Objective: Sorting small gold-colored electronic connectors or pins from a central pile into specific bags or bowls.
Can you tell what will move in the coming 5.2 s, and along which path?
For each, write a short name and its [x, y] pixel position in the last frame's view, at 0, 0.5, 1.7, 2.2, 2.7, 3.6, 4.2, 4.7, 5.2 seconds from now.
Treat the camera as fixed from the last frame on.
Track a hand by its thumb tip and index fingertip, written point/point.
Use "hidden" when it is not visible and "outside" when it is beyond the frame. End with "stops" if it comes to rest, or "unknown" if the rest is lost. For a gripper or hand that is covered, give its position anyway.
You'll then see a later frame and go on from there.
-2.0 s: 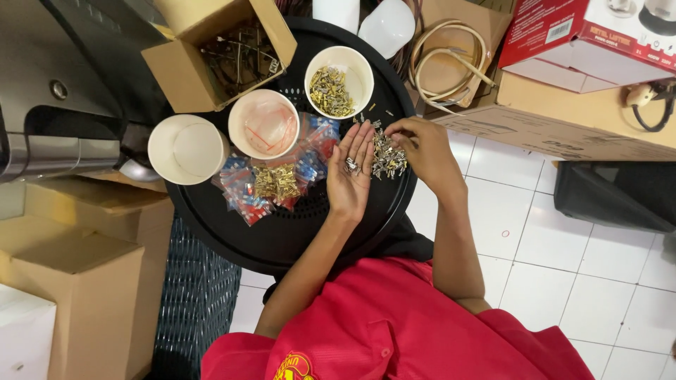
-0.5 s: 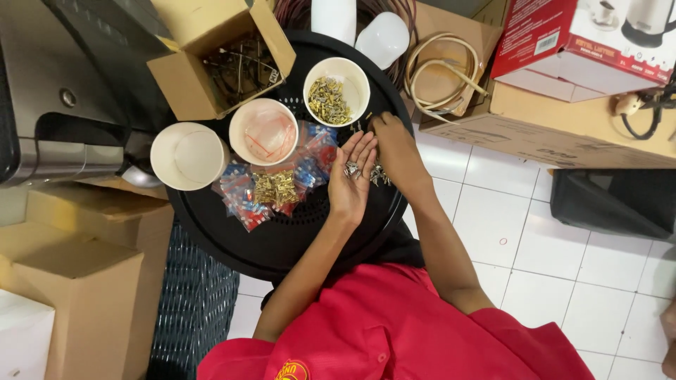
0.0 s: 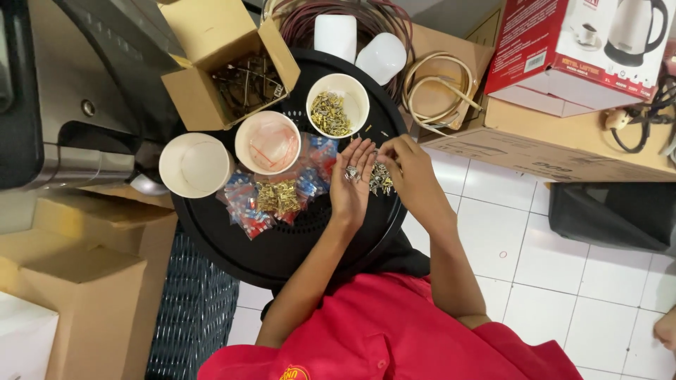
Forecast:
right hand: [377, 154]/[380, 155] [386, 160]/[384, 157] [384, 150]/[377, 149] [387, 145]/[384, 144] [382, 156]/[377, 150] [389, 161]/[379, 150] [391, 140]/[386, 133] [387, 140]/[378, 129] [386, 161]/[375, 157]

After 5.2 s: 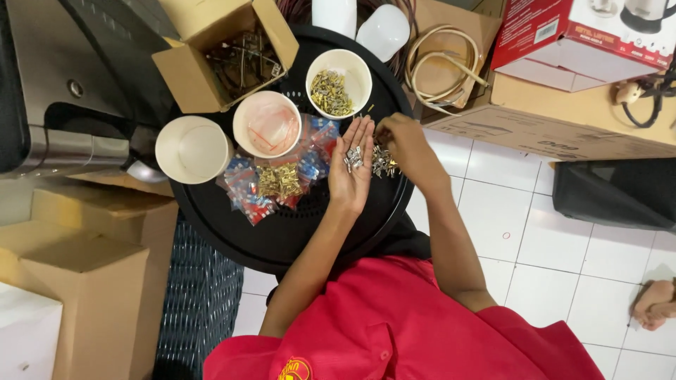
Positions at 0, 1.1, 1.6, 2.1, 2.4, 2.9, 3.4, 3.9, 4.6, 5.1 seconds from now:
right hand: [387, 141]/[377, 138] [384, 139]/[379, 135] [388, 135]/[387, 132] [384, 136]/[380, 133] [387, 141]/[382, 139] [379, 144]/[372, 144] [392, 157]/[387, 152] [383, 153]/[376, 148] [383, 162]/[382, 156] [384, 156]/[383, 153]

